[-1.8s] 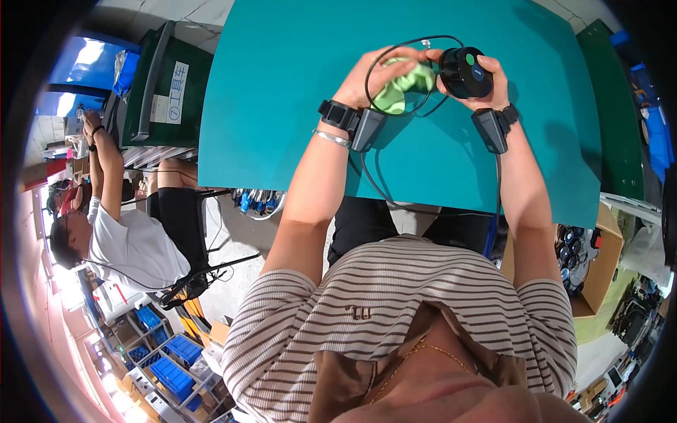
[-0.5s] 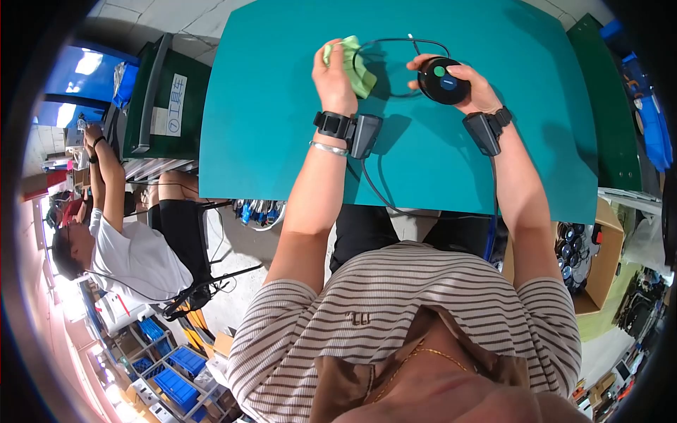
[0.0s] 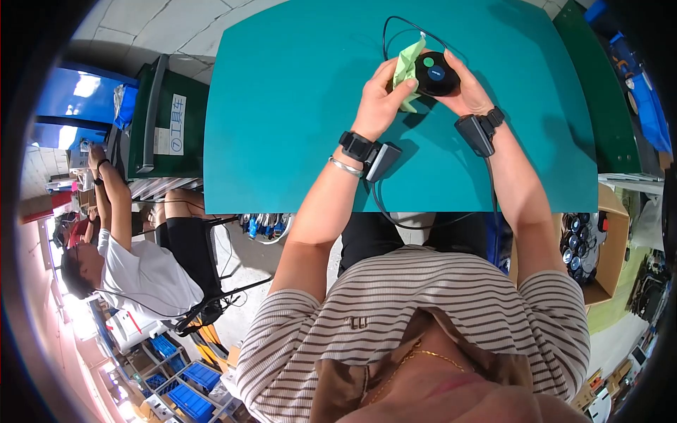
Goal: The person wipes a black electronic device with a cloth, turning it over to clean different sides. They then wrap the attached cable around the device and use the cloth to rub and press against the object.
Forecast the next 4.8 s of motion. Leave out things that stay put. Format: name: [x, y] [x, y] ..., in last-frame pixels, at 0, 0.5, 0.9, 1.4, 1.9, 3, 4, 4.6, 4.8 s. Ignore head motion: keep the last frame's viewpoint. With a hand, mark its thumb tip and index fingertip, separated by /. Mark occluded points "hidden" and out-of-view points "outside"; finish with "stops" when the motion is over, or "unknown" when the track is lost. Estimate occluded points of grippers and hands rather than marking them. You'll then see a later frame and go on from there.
round black device with cable: [435, 73] [440, 77] [433, 64] [436, 69] [426, 94] [459, 58] [437, 55] stops
light green cloth: [407, 70] [390, 78] [449, 80] [465, 91] [418, 52] [377, 72] [443, 67] [447, 68] [448, 75]
left hand: [411, 81]/[409, 63] [379, 66]/[387, 64] [453, 91]/[457, 83] [458, 101]/[461, 93] [416, 68]/[422, 54] [366, 54]/[376, 56] [444, 79]/[445, 68] [448, 79]/[442, 71] [451, 85]/[443, 77]
right hand: [448, 50]/[422, 53] [463, 47]/[420, 57] [453, 50]/[420, 59] [453, 49]/[424, 57] [424, 60]/[402, 78] [473, 36]/[451, 32] [460, 37]/[435, 39] [452, 39]/[428, 45] [454, 39]/[431, 43]

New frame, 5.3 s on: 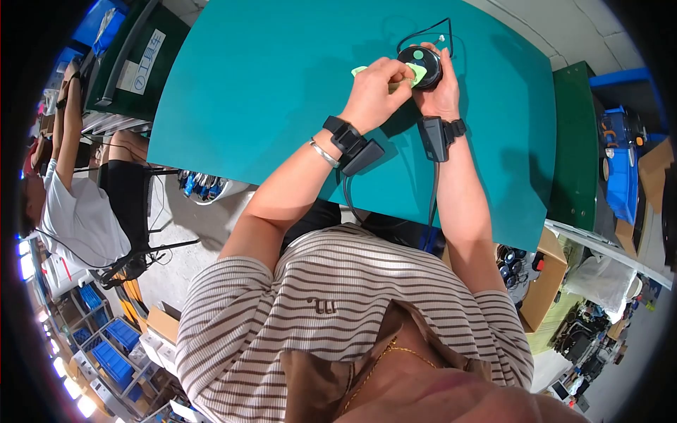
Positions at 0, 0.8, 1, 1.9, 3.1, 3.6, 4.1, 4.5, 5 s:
light green cloth: [406, 75] [408, 72] [412, 78] [384, 73] [392, 82] [405, 78] [389, 70] [395, 72] [395, 82]
left hand: [407, 79]/[406, 75] [418, 85]/[413, 78] [418, 88]/[415, 82] [379, 53]/[381, 55] [405, 70]/[387, 62] [397, 66]/[394, 68] [399, 67]/[391, 65] [409, 72]/[398, 67] [407, 73]/[394, 70]
right hand: [447, 50]/[423, 46] [433, 50]/[408, 51] [434, 50]/[410, 51] [448, 52]/[421, 43] [440, 49]/[420, 36] [439, 52]/[431, 41] [443, 52]/[436, 40] [437, 54]/[434, 42] [430, 55]/[430, 43]

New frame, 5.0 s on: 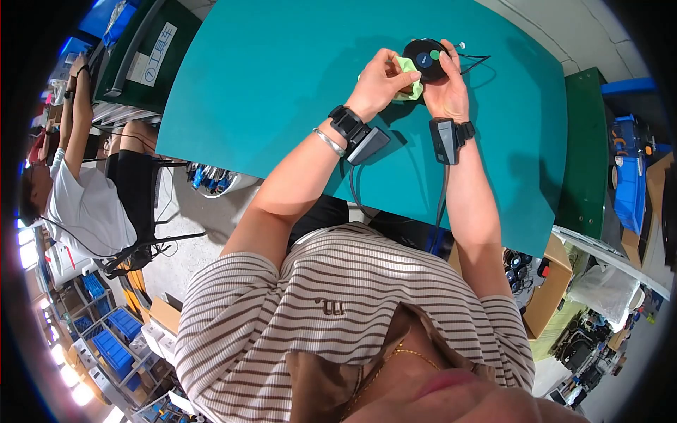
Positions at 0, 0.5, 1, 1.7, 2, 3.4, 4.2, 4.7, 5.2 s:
light green cloth: [407, 80] [408, 84] [407, 84] [409, 83] [409, 83] [404, 72] [409, 75] [407, 78] [394, 73]
left hand: [419, 72]/[406, 69] [421, 76]/[398, 76] [420, 79]/[397, 77] [422, 77]/[401, 78] [422, 77]/[406, 76] [412, 65]/[396, 66] [429, 75]/[396, 69] [422, 78]/[399, 69] [405, 58]/[395, 58]

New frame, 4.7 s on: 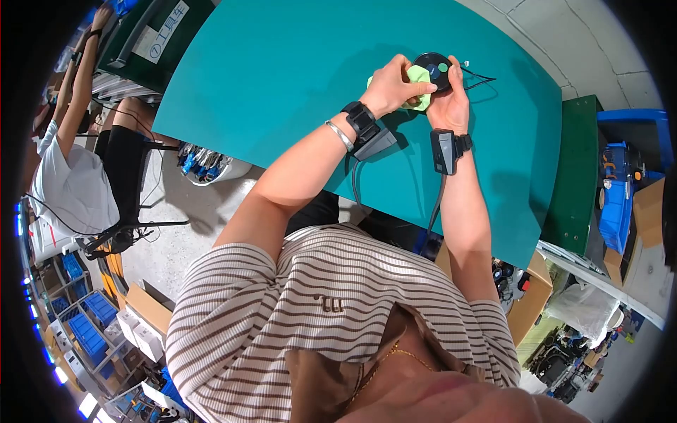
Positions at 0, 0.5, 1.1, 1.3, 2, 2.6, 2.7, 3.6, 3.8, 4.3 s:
round black device with cable: [434, 72] [438, 72] [437, 72] [434, 73] [417, 78] [413, 82] [412, 82] [419, 88] [418, 86] [406, 80]
light green cloth: [417, 86] [406, 80] [404, 70] [391, 59] [403, 62] [392, 61] [390, 60] [404, 67] [401, 65] [398, 49]
left hand: [432, 88]/[410, 76] [419, 67]/[408, 65] [413, 61]/[413, 62] [402, 53]/[397, 47] [413, 60]/[407, 57] [417, 63]/[411, 57] [415, 62]/[409, 56] [421, 78]/[420, 72] [420, 75]/[419, 70] [399, 51]/[394, 48]
right hand: [455, 68]/[450, 59] [463, 69]/[451, 57] [468, 72]/[451, 56] [467, 72]/[449, 56] [444, 67]/[429, 55] [433, 70]/[423, 62] [431, 70]/[421, 61] [432, 71]/[422, 61] [428, 71]/[418, 61] [430, 69]/[416, 61]

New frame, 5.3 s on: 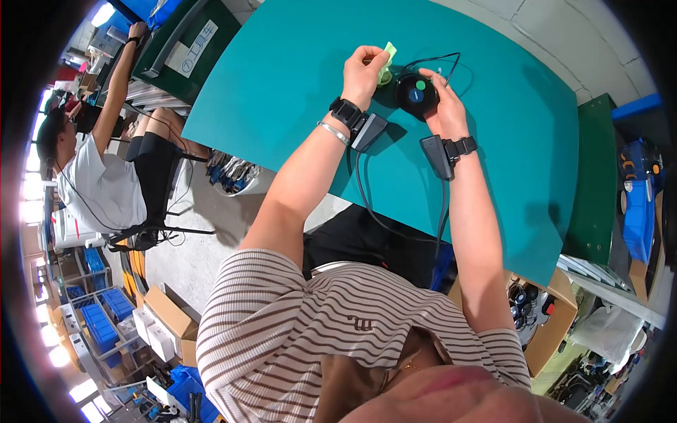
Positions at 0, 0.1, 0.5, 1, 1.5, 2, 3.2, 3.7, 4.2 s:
round black device with cable: [416, 94] [417, 98] [422, 100] [454, 138] [465, 140] [456, 103] [451, 101] [450, 99] [444, 98]
light green cloth: [385, 65] [390, 64] [401, 69] [406, 70] [408, 73] [402, 76] [420, 93] stops
left hand: [387, 54]/[384, 55] [391, 54]/[390, 55] [402, 59]/[403, 58] [408, 60]/[409, 60] [411, 63]/[411, 64] [419, 74]/[416, 75] [429, 80]/[430, 86] [427, 81]/[429, 87] [425, 84]/[423, 89]
right hand: [438, 76]/[422, 71] [438, 76]/[423, 72] [437, 75]/[422, 74] [474, 118]/[461, 110] [483, 115]/[470, 109] [470, 75]/[459, 73] [472, 79]/[461, 72] [473, 78]/[461, 74] [456, 72]/[458, 69]

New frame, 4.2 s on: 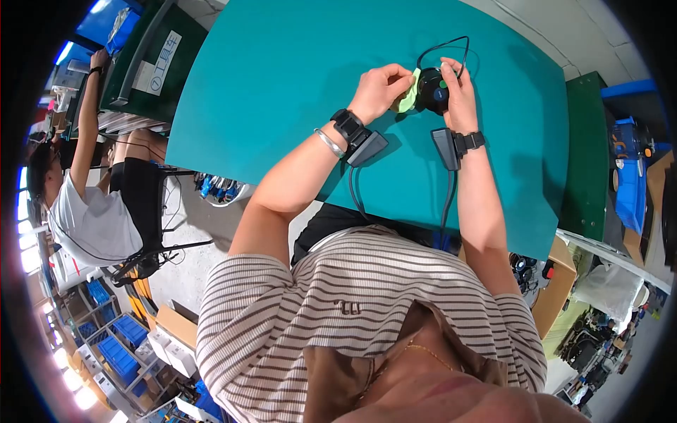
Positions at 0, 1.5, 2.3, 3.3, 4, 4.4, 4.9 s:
round black device with cable: [433, 91] [452, 83] [434, 85] [442, 87] [441, 95] [429, 101] [437, 90]
light green cloth: [407, 92] [413, 84] [412, 92] [418, 93] [402, 75] [403, 71] [419, 68]
left hand: [412, 78]/[410, 82] [409, 67]/[413, 70] [429, 82]/[416, 78] [429, 86]/[417, 84] [388, 54]/[394, 56] [394, 55]/[402, 53] [417, 79]/[414, 70]
right hand: [443, 64]/[445, 59] [477, 67]/[446, 58] [460, 65]/[437, 61] [462, 65]/[440, 61] [455, 69]/[434, 61] [440, 70]/[422, 65] [457, 67]/[437, 61]

